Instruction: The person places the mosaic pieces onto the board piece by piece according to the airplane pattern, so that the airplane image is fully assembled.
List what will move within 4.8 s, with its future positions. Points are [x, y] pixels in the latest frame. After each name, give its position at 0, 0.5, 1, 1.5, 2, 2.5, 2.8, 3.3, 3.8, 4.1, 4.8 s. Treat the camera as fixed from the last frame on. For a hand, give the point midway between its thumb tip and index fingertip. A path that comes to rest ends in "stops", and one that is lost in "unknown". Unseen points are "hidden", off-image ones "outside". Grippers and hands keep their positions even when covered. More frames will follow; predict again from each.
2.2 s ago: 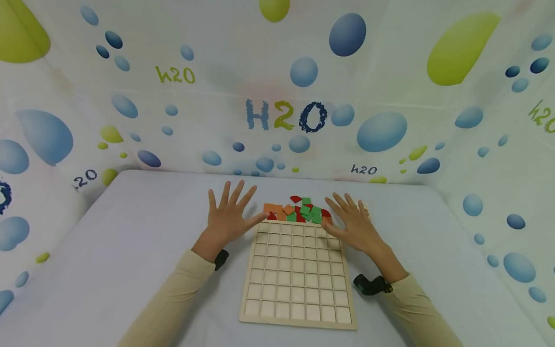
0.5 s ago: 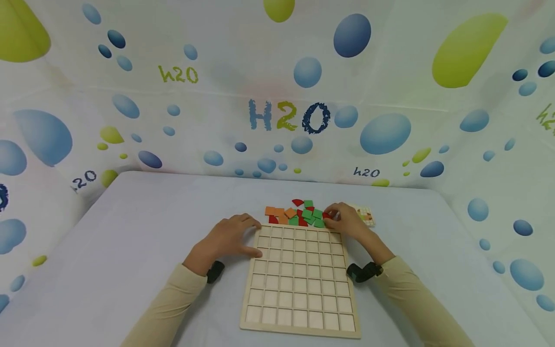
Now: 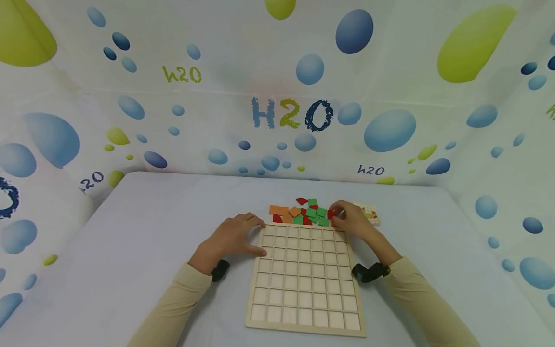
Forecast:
red quarter-circle mosaic piece: [330, 215] [332, 217] [334, 218] [337, 221] [339, 227] [340, 231] [340, 233] [341, 241] [340, 249] [340, 254] [340, 257]
right hand: [325, 214] [328, 216] [329, 217] [332, 221] [335, 226] [336, 230] [335, 233] [336, 239] [335, 248] [333, 251] [332, 255]

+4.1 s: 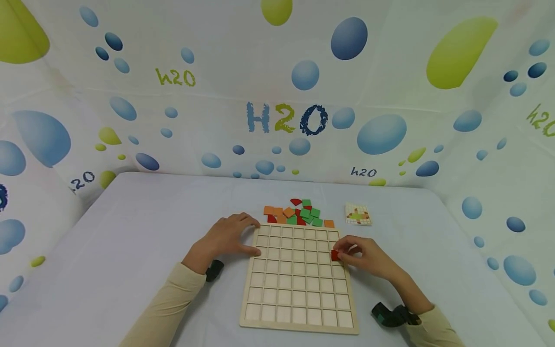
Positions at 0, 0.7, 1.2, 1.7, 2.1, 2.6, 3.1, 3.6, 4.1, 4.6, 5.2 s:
right hand: [329, 252] [328, 256] [327, 257] [324, 253] [326, 242] [328, 230] [325, 226] [323, 224] [325, 221] [327, 221] [327, 226]

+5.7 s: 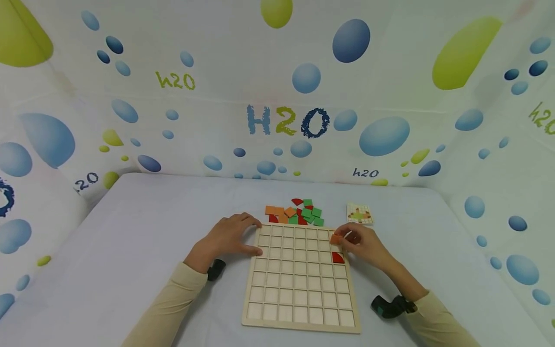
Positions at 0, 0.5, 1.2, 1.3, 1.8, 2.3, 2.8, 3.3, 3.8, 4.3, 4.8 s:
orange square mosaic piece: [336, 239] [337, 246] [338, 256] [339, 258] [340, 270] [340, 273] [337, 283] stops
left hand: [254, 240] [254, 240] [254, 240] [254, 239] [254, 240] [255, 241] [255, 242] [252, 245] [251, 250] stops
right hand: [331, 238] [332, 242] [335, 252] [336, 256] [336, 265] [334, 268] [332, 263] [324, 253] [314, 252] [307, 249] [303, 241]

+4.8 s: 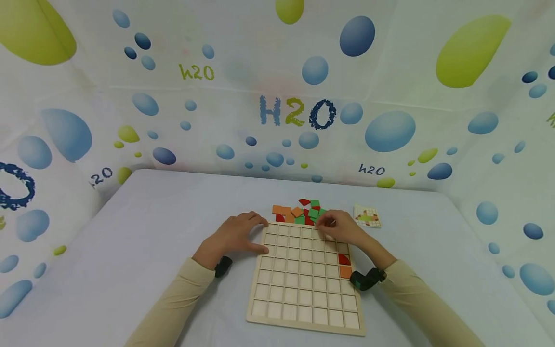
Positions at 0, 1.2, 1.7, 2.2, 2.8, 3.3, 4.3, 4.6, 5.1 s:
red quarter-circle mosaic piece: [309, 222] [309, 222] [309, 222] [307, 213] [309, 212] [311, 214] [327, 219] [330, 224] [334, 233]
left hand: [261, 238] [259, 233] [262, 229] [261, 226] unknown
right hand: [311, 228] [300, 218] [301, 212] [299, 210] [302, 209] [303, 210] [322, 216] [325, 220] [328, 228]

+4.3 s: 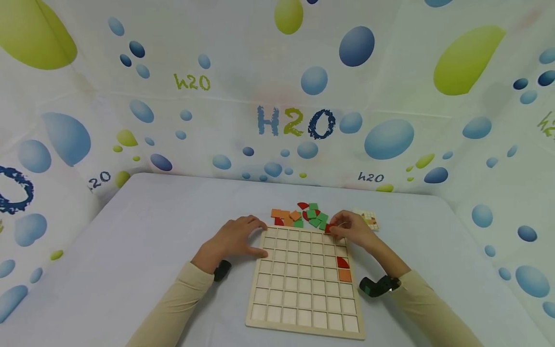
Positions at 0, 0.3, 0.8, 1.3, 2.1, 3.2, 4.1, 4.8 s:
red quarter-circle mosaic piece: [328, 229] [331, 234] [336, 244] [341, 255] [346, 272] [346, 287] stops
right hand: [324, 227] [327, 231] [331, 240] [336, 251] [341, 267] [341, 284] [341, 278] [333, 264]

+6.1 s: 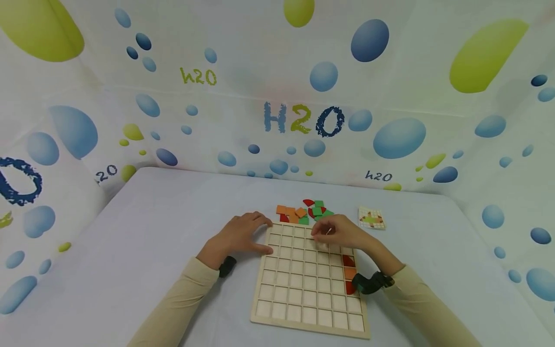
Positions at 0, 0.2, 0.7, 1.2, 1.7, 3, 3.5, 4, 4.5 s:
orange square mosaic piece: [301, 212] [301, 212] [301, 212] [301, 214] [304, 215] [317, 233] [322, 245] [327, 249] [334, 257]
right hand: [307, 237] [305, 233] [301, 219] [292, 217] [295, 218] [308, 233] [313, 245] [319, 249] [325, 257]

